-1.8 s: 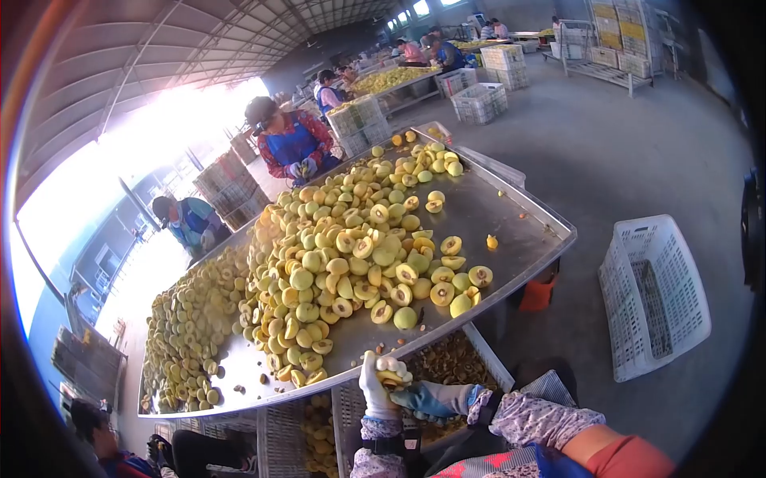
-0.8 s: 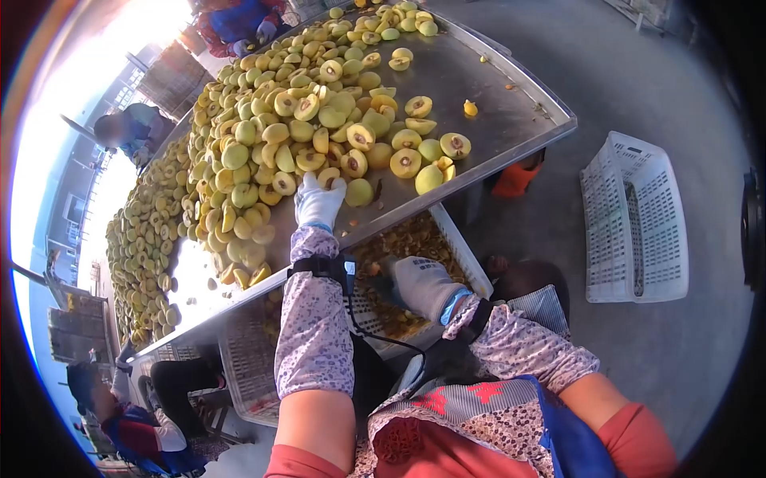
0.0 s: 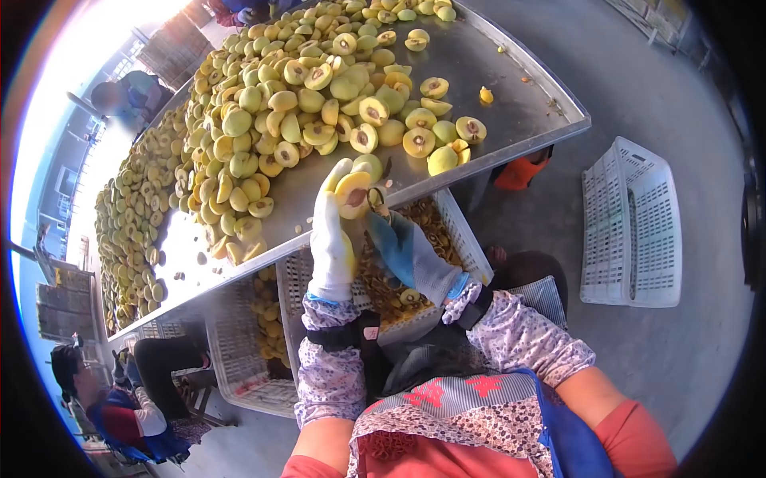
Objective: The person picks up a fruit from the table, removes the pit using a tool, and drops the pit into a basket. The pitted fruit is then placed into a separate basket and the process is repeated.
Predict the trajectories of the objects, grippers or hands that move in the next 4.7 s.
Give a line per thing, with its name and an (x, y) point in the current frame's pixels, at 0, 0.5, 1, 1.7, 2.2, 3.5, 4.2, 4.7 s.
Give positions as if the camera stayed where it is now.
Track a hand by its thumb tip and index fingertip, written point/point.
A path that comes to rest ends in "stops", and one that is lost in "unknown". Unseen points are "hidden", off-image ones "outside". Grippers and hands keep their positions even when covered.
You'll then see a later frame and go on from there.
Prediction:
metal pitting tool: (377, 201) (371, 231) (375, 232) (372, 234) (378, 234) (376, 278) (384, 221) (368, 220)
yellow peach half: (353, 195) (355, 211) (362, 215) (364, 218) (375, 218) (277, 263) hidden hidden
green peach half: (369, 167) (369, 167) (369, 167) (369, 167) (369, 167) (369, 167) (346, 155) (354, 207)
left hand: (313, 191)/(339, 164) (316, 194)/(359, 182) (323, 195)/(361, 190) (333, 197)/(366, 195) (348, 191)/(375, 193) (242, 236)/(263, 233) (364, 157)/(355, 140) (331, 183)/(357, 177)
right hand: (367, 225)/(366, 237) (373, 250)/(359, 230) (362, 245)/(377, 238) (361, 247)/(370, 240) (364, 247)/(375, 244) (377, 288)/(384, 283) (388, 238)/(398, 229) (358, 235)/(366, 229)

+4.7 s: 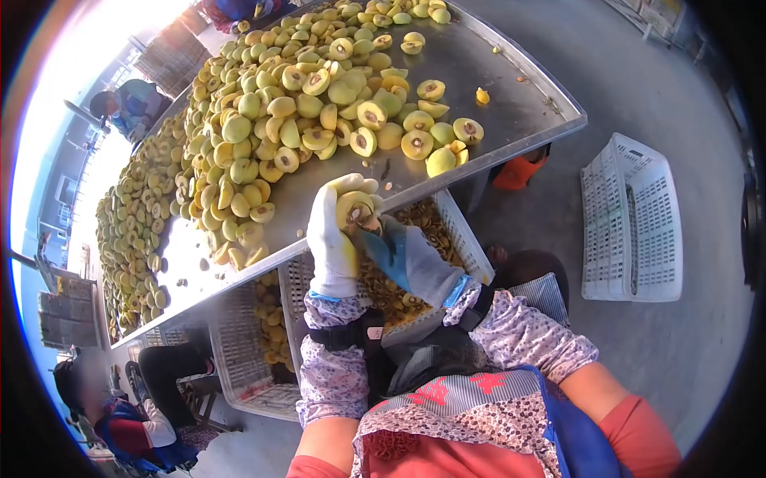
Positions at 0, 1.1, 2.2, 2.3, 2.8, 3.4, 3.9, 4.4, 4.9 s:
metal pitting tool: (369, 222) hidden (365, 265) (361, 261) (357, 226) (360, 230) (361, 241) (360, 226) (355, 243)
green peach half: (354, 210) (371, 236) hidden hidden hidden hidden hidden hidden hidden
yellow peach half: hidden hidden (240, 199) (242, 206) (341, 218) (343, 222) (349, 228) (350, 219) (342, 230)
left hand: (332, 186)/(357, 180) (360, 209)/(383, 226) (254, 199)/(240, 193) (253, 203)/(243, 198) (306, 196)/(341, 188) (311, 203)/(337, 191) (330, 208)/(349, 208) (319, 203)/(339, 184) (296, 208)/(354, 207)
right hand: (359, 237)/(367, 232) (362, 254)/(377, 294) (364, 276)/(374, 265) (362, 274)/(375, 263) (348, 240)/(358, 232) (349, 247)/(358, 240) (351, 254)/(353, 257) (353, 237)/(353, 263) (352, 259)/(359, 242)

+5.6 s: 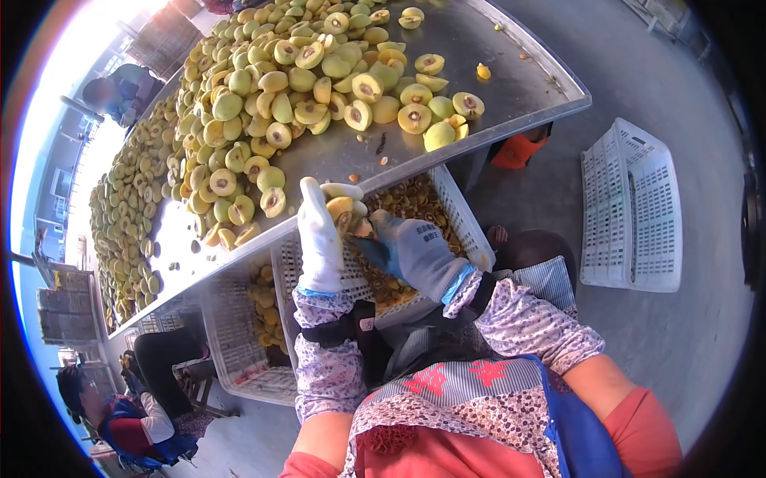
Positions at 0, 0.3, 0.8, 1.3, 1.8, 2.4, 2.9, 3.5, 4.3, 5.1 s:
metal pitting tool: (360, 227) (360, 228) (367, 236) (369, 215) (368, 224) (366, 233) (349, 233) (370, 238) (347, 216) (345, 230)
yellow peach half: (345, 214) (346, 216) (352, 225) (358, 206) (353, 213) (359, 217) (350, 220) hidden hidden hidden
yellow peach half: (273, 201) (273, 201) (273, 201) (273, 201) (273, 201) (273, 201) (273, 201) (273, 201) (314, 203) (329, 220)
left hand: (303, 179)/(355, 197) (308, 179)/(362, 201) (335, 189)/(365, 205) (329, 183)/(365, 182) (323, 186)/(367, 192) (327, 184)/(370, 206) (325, 183)/(361, 187) (208, 241)/(203, 239) (306, 181)/(310, 179) (290, 189)/(326, 193)
right hand: (362, 243)/(373, 227) (363, 247)/(363, 222) (371, 252)/(382, 238) (361, 234)/(360, 225) (359, 242)/(359, 239) (354, 247)/(364, 247) (346, 237)/(374, 280) (374, 254)/(390, 247) (349, 235)/(353, 224) (336, 246)/(345, 244)

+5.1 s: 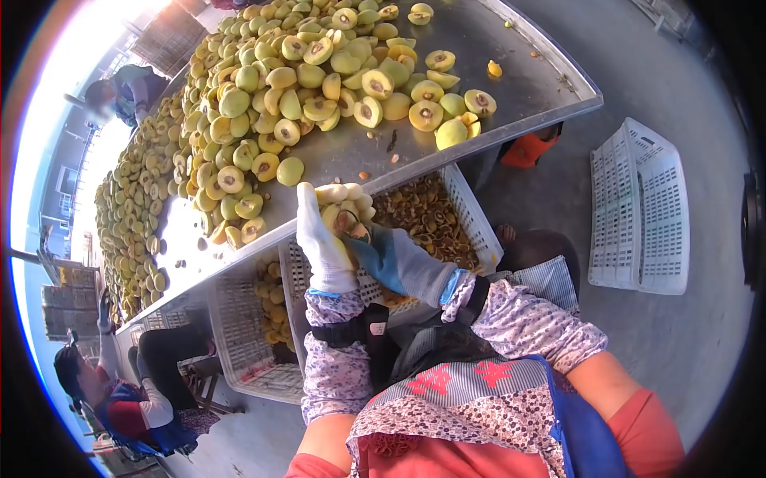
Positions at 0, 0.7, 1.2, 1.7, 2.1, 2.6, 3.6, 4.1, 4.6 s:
metal pitting tool: (356, 229) (363, 245) (391, 245) (375, 242) (368, 202) (369, 203) (363, 224) (351, 237) (393, 243)
yellow peach half: (340, 219) (361, 227) (299, 231) hidden hidden hidden hidden hidden hidden
green peach half: (290, 171) (290, 171) (290, 171) (292, 168) (314, 169) (354, 193) (355, 209) (353, 219) (235, 266)
left hand: (299, 187)/(336, 191) (360, 191)/(377, 215) (266, 207)/(283, 206) (302, 170)/(285, 154) (295, 164)/(307, 146) (317, 181)/(354, 165) (326, 182)/(359, 182) (333, 185)/(365, 203) (216, 243)/(229, 237)
right hand: (346, 245)/(355, 243) (354, 254)/(376, 285) (390, 265)/(401, 258) (384, 259)/(387, 245) (363, 220)/(372, 209) (354, 221)/(356, 216) (352, 239)/(356, 243) (355, 240)/(372, 281) (396, 256)/(409, 250)

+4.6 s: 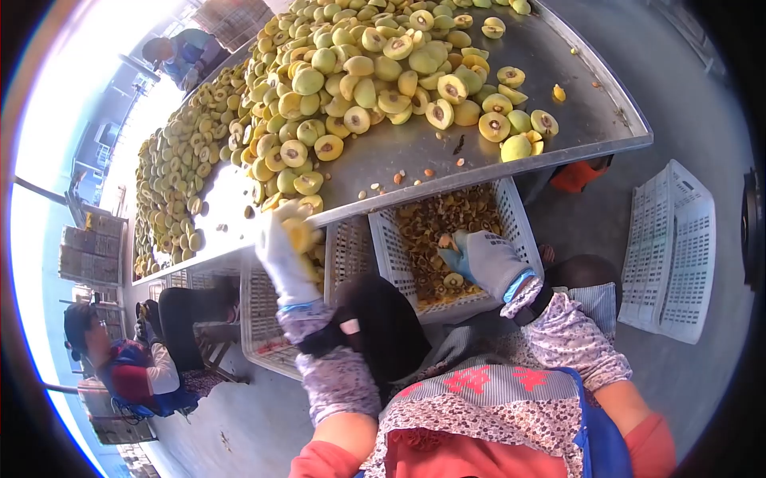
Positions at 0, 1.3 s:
metal pitting tool: (446, 241) (435, 191)
yellow peach half: (328, 147) (419, 178)
left hand: (277, 210)/(291, 207) (414, 166)/(404, 157)
right hand: (448, 255)/(459, 251) (432, 208)/(434, 205)

